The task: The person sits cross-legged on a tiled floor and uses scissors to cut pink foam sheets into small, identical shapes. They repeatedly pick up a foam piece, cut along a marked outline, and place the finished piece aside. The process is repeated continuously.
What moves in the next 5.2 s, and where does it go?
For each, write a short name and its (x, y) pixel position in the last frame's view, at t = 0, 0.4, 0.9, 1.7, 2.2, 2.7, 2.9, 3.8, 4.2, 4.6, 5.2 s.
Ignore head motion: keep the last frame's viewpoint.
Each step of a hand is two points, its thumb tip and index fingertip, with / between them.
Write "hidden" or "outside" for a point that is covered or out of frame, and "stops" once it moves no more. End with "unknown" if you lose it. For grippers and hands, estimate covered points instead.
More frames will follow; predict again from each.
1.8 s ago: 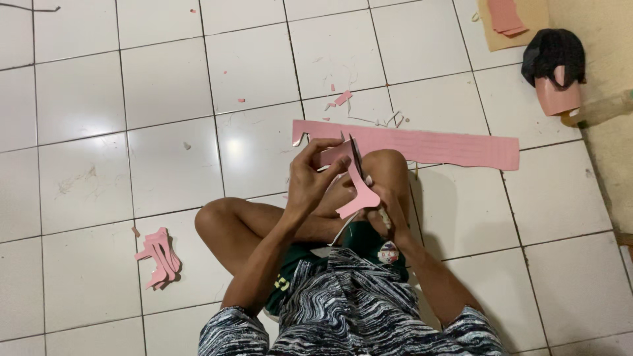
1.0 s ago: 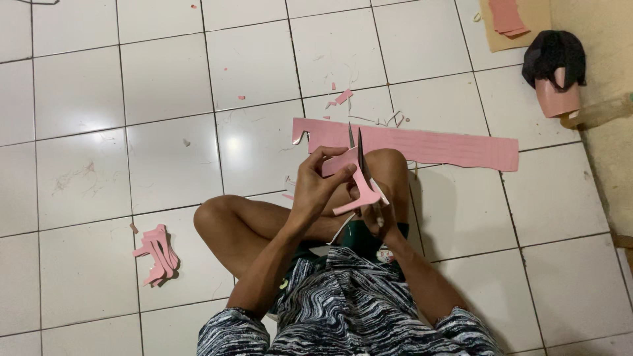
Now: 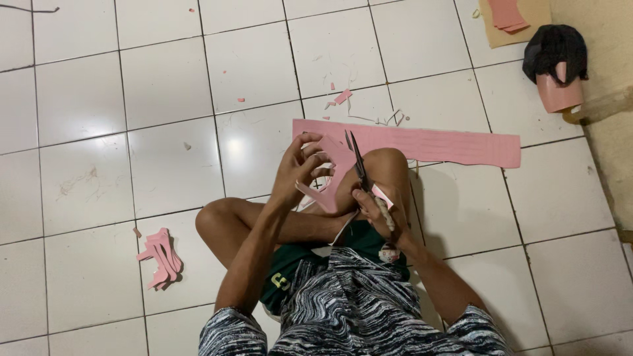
scissors: (364, 178) (358, 169) (356, 173) (359, 177) (363, 176) (344, 183) (316, 214) (346, 198) (378, 220) (388, 232) (388, 231)
long pink foam strip: (408, 143) (408, 143) (408, 143) (408, 143) (408, 143) (408, 143) (408, 143) (408, 143) (408, 143) (408, 141) (445, 134)
U-shaped pink foam piece: (336, 174) (319, 162) (316, 166) (324, 168) (329, 170) (293, 190) (218, 233) (162, 256) stops
left hand: (327, 158)/(321, 135) (342, 157)/(330, 134) (335, 159)/(325, 139) (336, 162)/(335, 154) (342, 159)/(342, 152) (300, 175)/(300, 163) (221, 224)/(211, 216) (212, 196)/(208, 190) (322, 147)/(310, 155) (325, 148)/(302, 144) (358, 118)/(358, 120)
right hand: (354, 191)/(355, 198) (349, 178)/(344, 180) (349, 184)/(344, 188) (354, 191)/(344, 192) (356, 186)/(349, 196) (336, 195)/(337, 204) (313, 223)/(314, 230) (339, 210)/(342, 206) (367, 228)/(372, 232) (376, 231)/(380, 236) (378, 233)/(383, 236)

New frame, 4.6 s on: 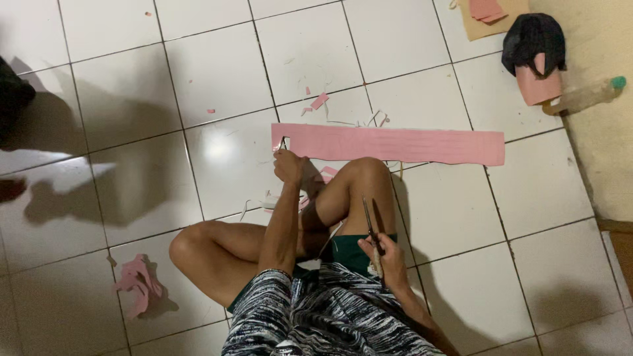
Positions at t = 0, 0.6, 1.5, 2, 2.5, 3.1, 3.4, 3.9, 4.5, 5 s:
scissors: (374, 241) (374, 238) (350, 207) (345, 205) (357, 195) (380, 182) (384, 169) (364, 186) (365, 189) (370, 188)
long pink foam strip: (389, 144) (426, 136) (380, 161) (372, 167) (377, 175) (390, 161) (406, 142) (405, 156) (405, 158) (414, 165)
left hand: (306, 155)/(281, 152) (336, 123)/(337, 125) (333, 176)/(332, 173) (325, 184)/(326, 184) (321, 172)/(325, 176) (341, 161)/(342, 153) (356, 120)/(346, 97) (344, 150)/(341, 130) (345, 157)/(344, 137) (347, 161)/(348, 157)
right hand: (361, 241)/(366, 245) (364, 242)/(369, 243) (348, 213)/(338, 212) (341, 209)/(336, 225) (362, 201)/(348, 206) (368, 189)/(370, 196) (374, 174)/(378, 177) (357, 195)/(356, 192) (355, 196)/(366, 203) (359, 197)/(356, 195)

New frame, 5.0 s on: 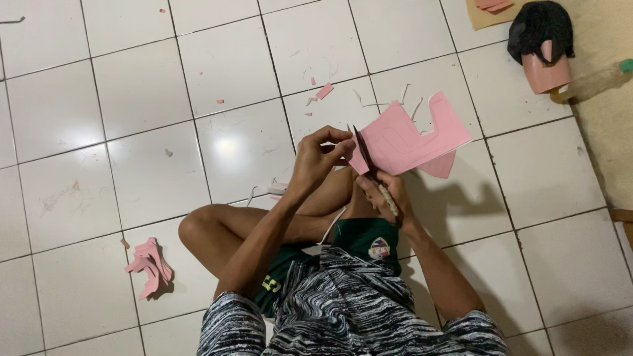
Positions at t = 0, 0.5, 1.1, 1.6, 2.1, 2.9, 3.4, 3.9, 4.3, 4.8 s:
scissors: (372, 170) (373, 168) (371, 171) (364, 175) (365, 175) (352, 178) (350, 178) (344, 180) (335, 182) (310, 187)
long pink foam strip: (415, 146) (408, 140) (400, 143) (395, 144) (393, 143) (380, 144) (374, 143) (366, 142) (361, 143) (338, 150)
left hand: (349, 142)/(350, 139) (348, 146)/(349, 143) (350, 155)/(349, 155) (350, 156)/(349, 132) (353, 158)/(349, 137) (328, 151)/(329, 140) (324, 157)/(323, 147) (321, 165)/(319, 156) (318, 167)/(316, 159) (277, 155)/(277, 156)
right hand: (361, 179)/(358, 179) (365, 180)/(361, 187) (361, 183)/(362, 194) (354, 185)/(354, 195) (356, 186)/(363, 205) (345, 188)/(340, 191) (343, 189)/(341, 198) (339, 189)/(336, 201) (329, 190)/(330, 205) (315, 200)/(309, 205)

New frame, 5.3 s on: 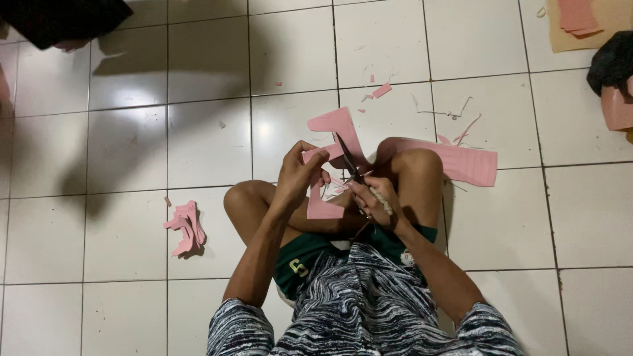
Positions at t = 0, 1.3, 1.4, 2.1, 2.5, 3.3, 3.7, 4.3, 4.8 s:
scissors: (357, 177) (385, 166) (399, 161) (388, 174) (385, 175) (390, 174) (392, 172) (389, 172) (386, 170)
long pink foam strip: (396, 147) (402, 162) stops
U-shaped pink foam piece: (315, 186) (355, 196) (345, 199) (333, 129) (337, 136) (355, 157) (357, 163) (339, 144) (341, 147)
left hand: (324, 153)/(320, 155) (352, 162)/(350, 166) (354, 163)/(357, 167) (359, 137)/(350, 108) (366, 144)/(359, 117) (374, 157)/(370, 149) (377, 159)/(370, 149) (368, 150)/(364, 137) (373, 156)/(370, 139)
right hand: (353, 184)/(355, 198) (383, 165)/(366, 173) (383, 166)/(380, 166) (381, 186)/(381, 175) (378, 185)/(374, 179) (381, 184)/(381, 192) (384, 183)/(379, 194) (382, 181)/(376, 174) (378, 181)/(373, 173)

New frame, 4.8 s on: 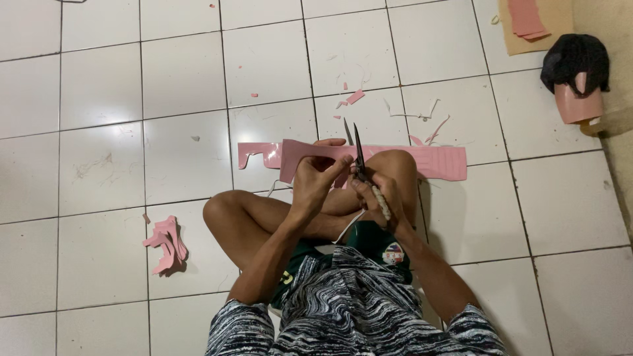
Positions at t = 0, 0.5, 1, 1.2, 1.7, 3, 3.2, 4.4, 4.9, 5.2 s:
U-shaped pink foam piece: (316, 151) (325, 134) (340, 129) (341, 133) (347, 138) (354, 174) (358, 177) (341, 188) (324, 170) (323, 173)
left hand: (348, 158)/(344, 142) (345, 156)/(332, 142) (336, 151)/(334, 137) (337, 151)/(337, 145) (346, 159)/(345, 153) (343, 153)/(340, 142) (347, 162)/(344, 153) (342, 171)/(336, 144) (340, 159)/(331, 136) (339, 163)/(314, 132)
right hand: (355, 182)/(350, 174) (358, 185)/(350, 183) (356, 190)/(356, 193) (353, 189)/(347, 185) (357, 188)/(352, 195) (361, 194)/(359, 199) (364, 187)/(359, 190) (359, 188)/(355, 188) (348, 177)/(343, 179) (348, 175)/(341, 179)

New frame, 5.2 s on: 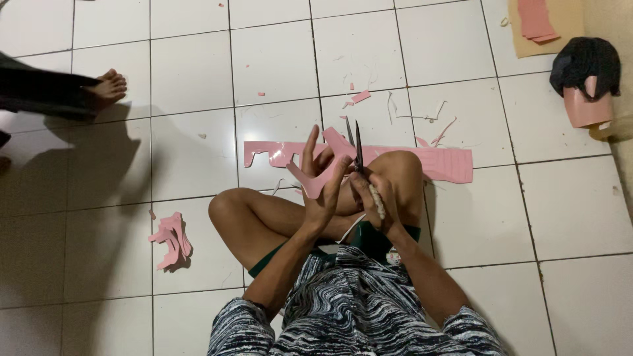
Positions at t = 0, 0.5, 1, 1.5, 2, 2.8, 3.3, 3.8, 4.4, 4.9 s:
scissors: (361, 169) (362, 177) (364, 179) (365, 180) (367, 177) (306, 224) (311, 224) (352, 219) (344, 196) (343, 195)
U-shaped pink foam piece: (328, 172) (318, 162) (319, 164) (324, 170) (332, 174) (203, 256) (174, 244) stops
left hand: (345, 163)/(321, 132) (341, 161)/(334, 143) (337, 158)/(335, 145) (342, 164)/(342, 157) (349, 162)/(349, 156) (202, 234)/(197, 231) (210, 204)/(202, 202) (288, 157)/(271, 150) (317, 169)/(315, 153) (322, 175)/(319, 159)
right hand: (353, 175)/(346, 179) (354, 184)/(348, 175) (357, 189)/(352, 186) (360, 189)/(349, 193) (361, 185)/(359, 203) (302, 235)/(307, 241) (306, 234)/(308, 240) (343, 229)/(347, 223) (343, 206)/(336, 209) (338, 200)/(337, 214)

